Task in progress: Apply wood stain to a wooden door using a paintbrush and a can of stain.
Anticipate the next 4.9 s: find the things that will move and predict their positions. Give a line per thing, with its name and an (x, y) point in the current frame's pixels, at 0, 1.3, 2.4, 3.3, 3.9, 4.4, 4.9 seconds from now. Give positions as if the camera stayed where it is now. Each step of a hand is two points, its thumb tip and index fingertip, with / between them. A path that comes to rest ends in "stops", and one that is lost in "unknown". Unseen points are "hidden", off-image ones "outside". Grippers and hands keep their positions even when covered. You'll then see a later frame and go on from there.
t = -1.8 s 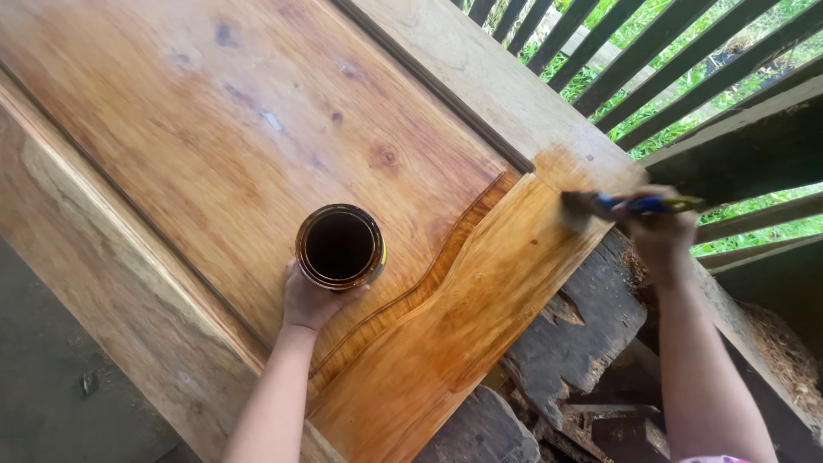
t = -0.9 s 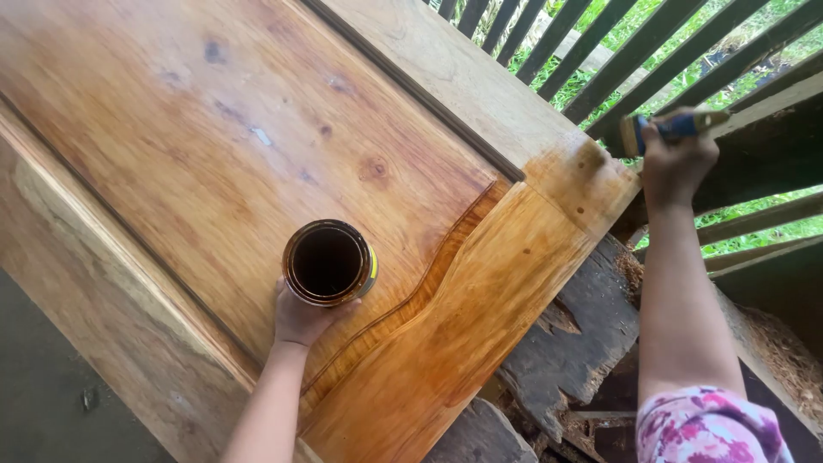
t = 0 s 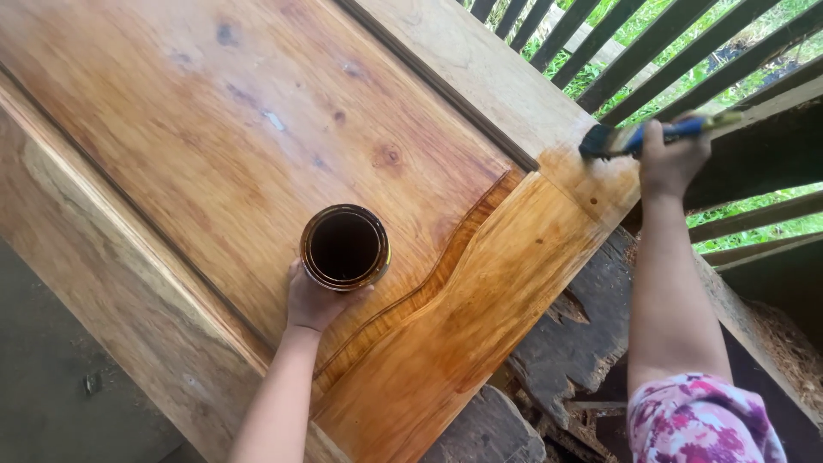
open can of wood stain: (345, 248) (344, 244) (346, 246) (345, 241) (346, 240) (340, 246) (288, 323)
blue and yellow paintbrush: (647, 135) (640, 247) (694, 181) (532, 350) (527, 313) (441, 453) (455, 421)
left hand: (373, 290)/(340, 240) (373, 289)/(343, 241) (375, 289)/(333, 236) (373, 290)/(342, 244) (370, 291)/(331, 243) (371, 297)/(304, 238) (325, 368)/(257, 319)
right hand: (655, 123)/(675, 119) (621, 252)/(635, 242) (681, 182)/(691, 179) (532, 352)/(541, 344) (520, 332)/(512, 327) (438, 457)/(437, 457) (454, 427)/(446, 433)

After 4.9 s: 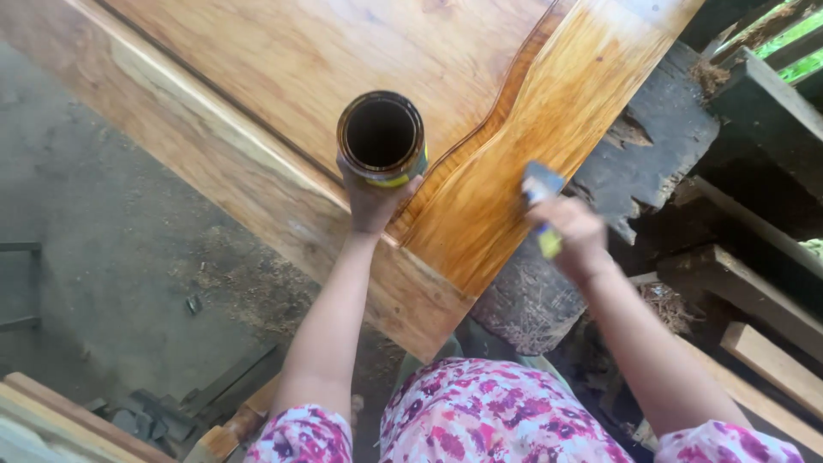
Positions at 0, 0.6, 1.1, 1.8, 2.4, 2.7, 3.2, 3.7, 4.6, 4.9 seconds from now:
open can of wood stain: (382, 139) (318, 305) (316, 402) (265, 419) (153, 376) (143, 338) (151, 272) (177, 197) (178, 109) (169, 98)
blue and yellow paintbrush: (541, 206) (500, 256) (419, 364) (389, 334) (447, 219) (413, 223) (418, 188) (407, 234) (419, 178) (494, 97)
left hand: (419, 178)/(355, 139) (364, 332)/(322, 290) (371, 406)/(299, 403) (327, 419)/(245, 417) (203, 398)/(148, 361) (190, 365)/(150, 329) (196, 306)/(155, 267) (200, 241)/(187, 188) (173, 152)/(165, 77) (121, 72)/(186, 88)
right hand: (540, 214)/(535, 216) (494, 256)/(500, 252) (433, 381)/(415, 374) (401, 358)/(383, 351) (437, 213)/(446, 218) (410, 205)/(420, 214) (420, 163)/(422, 171) (401, 219)/(409, 226) (417, 174)/(428, 173) (499, 85)/(508, 84)

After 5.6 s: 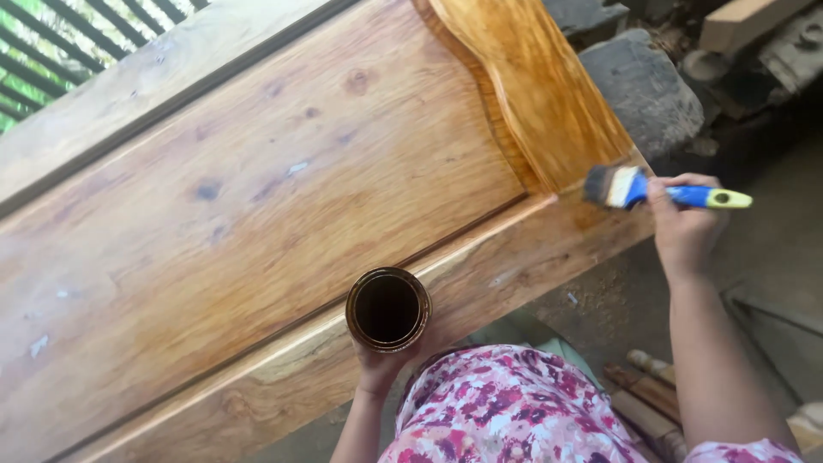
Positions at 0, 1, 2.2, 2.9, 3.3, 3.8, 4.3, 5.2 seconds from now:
open can of wood stain: (387, 310) (385, 299) (383, 308) (412, 318) (428, 334) (420, 334) (354, 276) (238, 98)
blue and yellow paintbrush: (656, 193) (671, 145) (583, 260) (569, 270) (438, 345) (435, 349) (359, 287) (177, 39)
left hand: (420, 340)/(375, 301) (416, 331)/(380, 289) (417, 343)/(380, 293) (445, 350)/(370, 310) (464, 354)/(394, 333) (454, 342)/(385, 341) (386, 301)/(309, 285) (274, 120)/(205, 109)
right hand: (653, 182)/(669, 183) (664, 150)/(672, 141) (570, 267)/(572, 266) (586, 262)/(593, 249) (436, 360)/(433, 341) (431, 364)/(430, 351) (353, 298)/(355, 288) (166, 40)/(176, 29)

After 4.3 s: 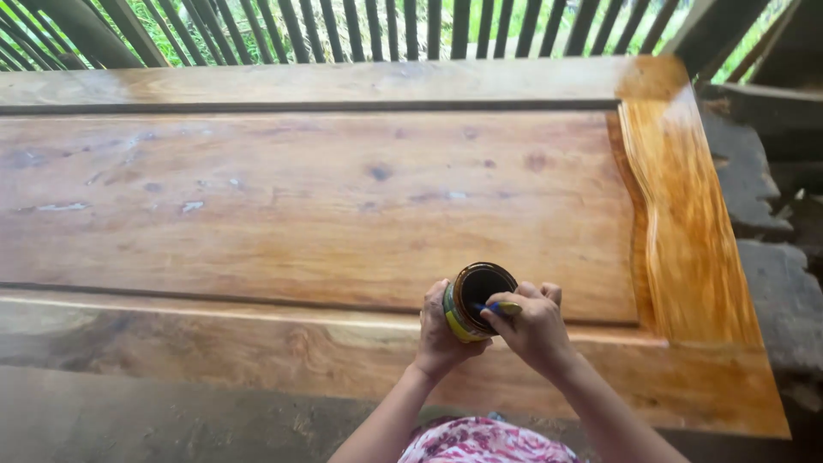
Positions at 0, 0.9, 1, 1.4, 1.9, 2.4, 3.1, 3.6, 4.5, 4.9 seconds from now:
open can of wood stain: (480, 300) (448, 129) (448, 118) (448, 106) (442, 98) (444, 100) (436, 98) (432, 99) stops
blue and yellow paintbrush: (495, 307) (464, 76) (459, 65) (457, 63) (468, 69) (485, 72) (531, 64) (636, 77) (588, 68) (518, 49)
left hand: (488, 336)/(445, 284) (462, 157)/(420, 124) (463, 147)/(422, 113) (465, 129)/(420, 102) (458, 117)/(413, 93) (455, 118)/(419, 92) (451, 119)/(406, 96) stops
right hand: (484, 313)/(492, 306) (457, 73)/(467, 70) (453, 64)/(460, 60) (452, 58)/(456, 60) (476, 53)/(476, 58) (496, 54)/(494, 60) (547, 45)/(550, 51) (638, 68)/(657, 63) (590, 59)/(602, 55) (520, 39)/(532, 36)

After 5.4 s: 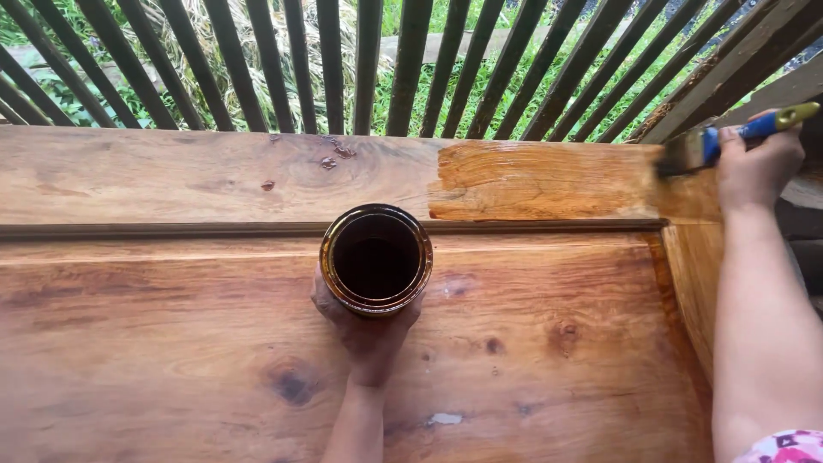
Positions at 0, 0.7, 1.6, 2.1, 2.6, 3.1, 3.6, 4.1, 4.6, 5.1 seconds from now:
open can of wood stain: (375, 260) (369, 264) (358, 265) (357, 263) (356, 263) (353, 263) (347, 263) (350, 261) (349, 261) (343, 261)
blue and yellow paintbrush: (727, 139) (456, 159) (542, 232) (698, 239) (718, 246) (538, 257) (644, 237) (717, 243) (730, 234) (697, 257)
left hand: (419, 292)/(323, 272) (415, 295)/(334, 276) (411, 296)/(315, 282) (413, 296)/(319, 278) (412, 296)/(318, 276) (411, 297)/(315, 284) (407, 295)/(312, 279) (409, 295)/(313, 277) (408, 297)/(308, 281) (404, 293)/(305, 281)
right hand: (732, 136)/(756, 124) (458, 148)/(471, 145) (535, 230)/(548, 224) (701, 242)/(721, 246) (710, 246)/(728, 245) (525, 262)/(537, 256) (651, 237)/(670, 232) (718, 238)/(736, 245) (726, 234)/(740, 235) (693, 258)/(708, 265)

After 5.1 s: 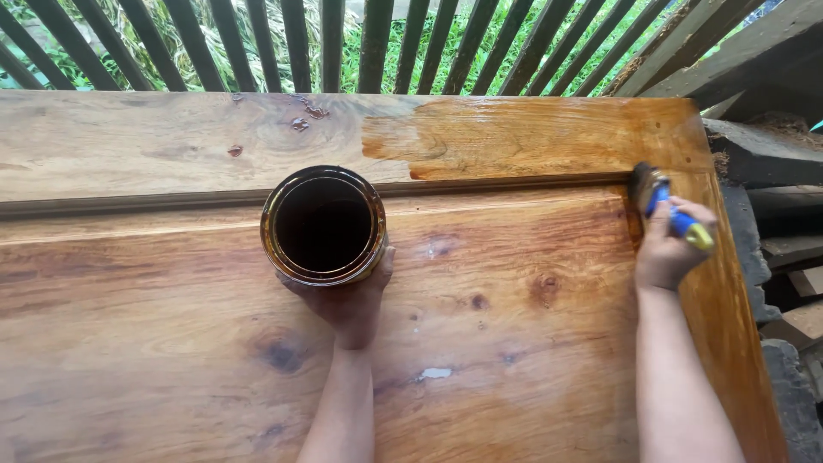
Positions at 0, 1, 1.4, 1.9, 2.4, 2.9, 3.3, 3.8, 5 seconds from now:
open can of wood stain: (323, 226) (313, 224) (285, 233) (272, 225) (267, 222) (261, 229) (257, 226) (250, 229) (244, 225)
blue and yellow paintbrush: (669, 206) (624, 208) (452, 234) (641, 185) (502, 161) (465, 181) (663, 170) (417, 177) (600, 178)
left hand: (388, 257)/(284, 249) (381, 250)/(271, 253) (363, 248)/(251, 241) (350, 241)/(231, 254) (346, 239)/(233, 248) (340, 243)/(226, 259) (339, 243)/(221, 255) (332, 243)/(217, 258) (329, 240)/(208, 254)
right hand: (665, 207)/(678, 213) (612, 204)/(626, 204) (448, 240)/(458, 237) (629, 171)/(644, 175) (505, 150)/(521, 145) (467, 177)/(481, 159) (656, 165)/(667, 156) (413, 182)/(417, 165) (598, 167)/(612, 157)

